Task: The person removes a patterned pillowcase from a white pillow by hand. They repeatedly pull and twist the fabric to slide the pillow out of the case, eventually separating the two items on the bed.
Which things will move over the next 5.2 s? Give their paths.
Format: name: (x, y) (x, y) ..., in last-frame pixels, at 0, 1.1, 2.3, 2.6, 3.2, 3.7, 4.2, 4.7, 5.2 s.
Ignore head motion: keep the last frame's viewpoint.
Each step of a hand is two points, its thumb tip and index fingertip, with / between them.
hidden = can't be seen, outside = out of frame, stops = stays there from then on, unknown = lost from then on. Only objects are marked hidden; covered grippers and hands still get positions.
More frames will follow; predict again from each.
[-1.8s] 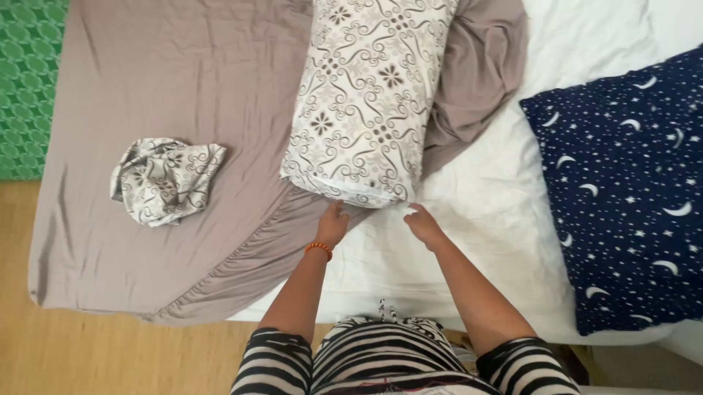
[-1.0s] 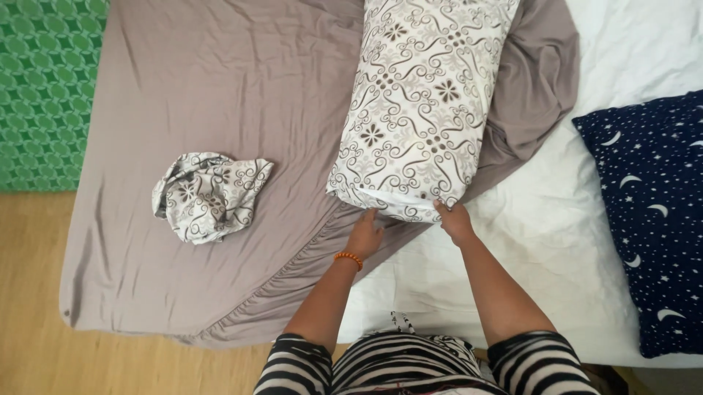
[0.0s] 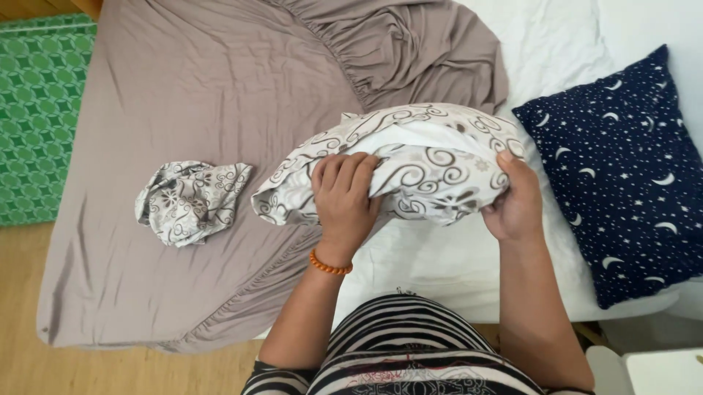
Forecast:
white pillowcase with brown scroll pattern: (401, 170) (387, 179) (363, 184) (392, 197) (398, 199) (402, 201) (395, 165) (399, 165) (399, 156)
white pillow: (401, 140) (395, 190) (327, 142) (379, 173) (398, 184) (404, 185) (385, 181) (396, 187) (408, 196)
left hand: (374, 185)/(374, 157) (429, 208)/(407, 195) (306, 140)/(311, 157) (355, 158)/(357, 161) (366, 157)/(374, 164) (363, 157)/(373, 167) (418, 194)/(410, 180) (424, 196)/(415, 210) (385, 180)/(401, 179)
right hand: (505, 153)/(482, 142) (462, 199)/(463, 206) (406, 137)/(414, 105) (380, 197)/(386, 160) (414, 209)/(429, 208) (428, 214)/(451, 168) (420, 204)/(435, 163) (430, 211)/(438, 172) (445, 205)/(434, 171)

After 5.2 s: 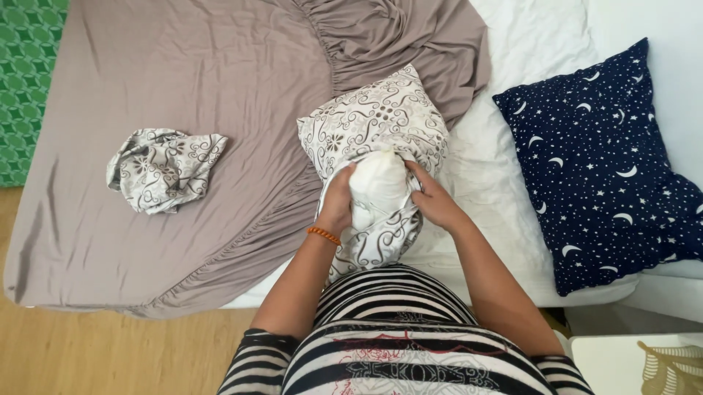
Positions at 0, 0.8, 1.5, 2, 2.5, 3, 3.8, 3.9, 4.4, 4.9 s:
white pillowcase with brown scroll pattern: (373, 143) (373, 138) (375, 162) (361, 165) (359, 160) (355, 153) (368, 157) (369, 159) (385, 163) (381, 152)
white pillow: (379, 183) (397, 179) (370, 129) (392, 139) (399, 143) (411, 141) (421, 158) (423, 160) (453, 160) (461, 173)
left hand: (356, 166)/(373, 165) (375, 167)/(373, 189) (333, 114)/(352, 109) (357, 175)/(337, 170) (371, 173)/(358, 180) (361, 125)/(370, 132) (363, 180)/(359, 186) (365, 195)/(356, 184) (355, 228)/(365, 234) (337, 189)/(347, 179)
right hand: (415, 195)/(407, 160) (406, 175)/(397, 149) (369, 218)/(354, 186) (385, 195)/(371, 178) (393, 203)/(377, 195) (421, 219)/(407, 215) (370, 200)/(374, 174) (374, 190)/(382, 170) (409, 175)/(422, 160) (425, 171)/(438, 161)

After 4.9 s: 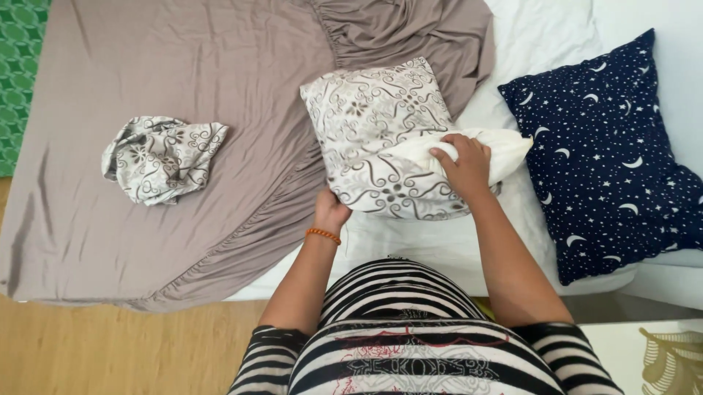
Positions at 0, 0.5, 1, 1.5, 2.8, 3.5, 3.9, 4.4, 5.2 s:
white pillowcase with brown scroll pattern: (384, 137) (368, 141) (384, 149) (376, 149) (370, 142) (383, 140) (384, 144) (381, 144) (383, 97)
white pillow: (467, 154) (454, 173) (452, 179) (451, 187) (437, 191) (439, 186) (431, 194) (418, 205) (496, 113)
left hand: (340, 176)/(351, 165) (319, 162)/(330, 153) (352, 172)/(354, 158) (391, 197)/(388, 179) (342, 193)/(349, 178) (365, 201)/(369, 190) (387, 203)/(375, 185) (358, 197)/(347, 186) (493, 73)/(501, 26)
right hand: (431, 152)/(444, 143) (404, 177)/(407, 149) (400, 177)/(404, 162) (401, 185)/(403, 170) (387, 202)/(380, 167) (435, 158)/(445, 154) (425, 172)/(435, 164) (411, 232)/(417, 180) (489, 144)/(482, 137)

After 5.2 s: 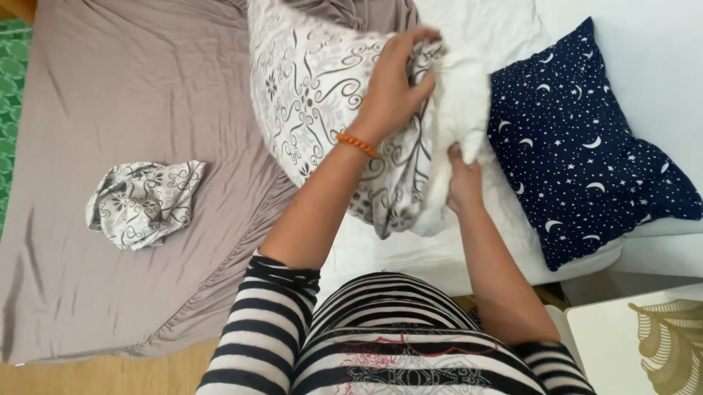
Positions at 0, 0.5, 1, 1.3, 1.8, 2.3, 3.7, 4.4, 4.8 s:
white pillowcase with brown scroll pattern: (335, 115) (353, 123) (346, 128) (353, 131) (371, 128) (362, 108) (354, 138) (353, 122) (333, 115)
white pillow: (456, 115) (450, 178) (446, 185) (440, 196) (446, 188) (439, 172) (436, 237) (429, 217) (419, 202)
left hand: (434, 81)/(431, 38) (382, 239)/(378, 219) (396, 209)/(393, 190) (388, 195)/(386, 192) (396, 181)/(387, 185) (352, 157)/(342, 169) (402, 243)/(406, 211) (428, 158)/(424, 151) (367, 134)/(367, 140)
right hand: (453, 145)/(447, 139) (423, 207)/(423, 197) (410, 220)/(404, 205) (421, 234)/(425, 233) (432, 204)/(419, 204) (472, 187)/(461, 191) (458, 179)/(468, 161) (427, 196)/(437, 173) (434, 212)/(435, 192)

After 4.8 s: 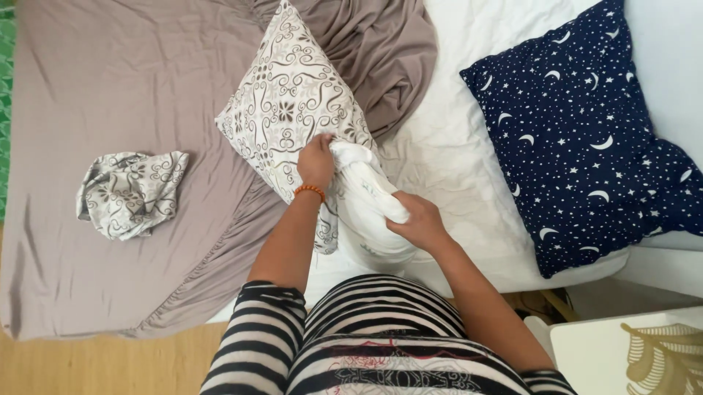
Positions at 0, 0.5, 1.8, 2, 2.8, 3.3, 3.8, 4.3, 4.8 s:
white pillowcase with brown scroll pattern: (291, 115) (283, 116) (305, 137) (303, 129) (289, 170) (356, 167) (358, 167) (365, 150) (374, 154)
white pillow: (371, 208) (389, 190) (423, 182) (419, 182) (441, 84) (444, 82) (447, 84) (467, 90) (470, 107)
left hand: (326, 134)/(330, 139) (329, 141)/(331, 142) (294, 177)/(287, 184) (292, 171)/(296, 180) (333, 205)/(337, 186) (337, 223)/(326, 209) (321, 249)/(286, 262) (321, 218)/(322, 236) (312, 210)/(323, 210)
right hand: (386, 218)/(388, 198) (426, 201)/(433, 172) (389, 246)/(388, 207) (390, 240)/(407, 202) (461, 121)/(480, 93) (411, 213)/(407, 180) (408, 228)/(414, 193) (378, 254)/(377, 245) (349, 228)/(345, 224)

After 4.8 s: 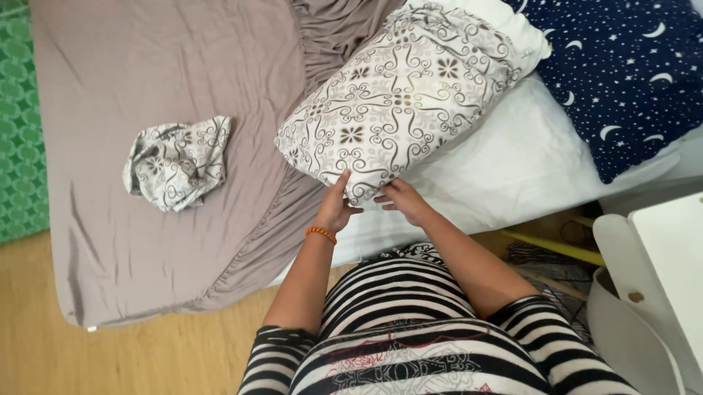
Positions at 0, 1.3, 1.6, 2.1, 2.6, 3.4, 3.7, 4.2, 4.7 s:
white pillowcase with brown scroll pattern: (401, 101) (377, 94) (373, 95) (379, 81) (357, 111) (357, 117) (348, 149) (347, 163) (343, 161)
white pillow: (505, 27) (480, 11) (476, 0) (529, 24) (526, 76) (501, 53) (468, 59) (475, 68) (474, 73)
left hand: (346, 169)/(355, 170) (288, 147)/(302, 143) (303, 154)/(314, 154) (347, 143)/(309, 114) (397, 126)/(402, 110) (405, 142)/(407, 142) (432, 143)/(419, 135) (396, 136)/(403, 131) (395, 159)/(398, 170)
right hand: (383, 184)/(378, 181) (456, 94)/(428, 108) (450, 101)/(431, 106) (428, 86)/(412, 102) (425, 109)/(409, 118) (488, 86)/(484, 91) (455, 110)/(451, 97) (456, 107)/(451, 136) (501, 69)/(493, 83)

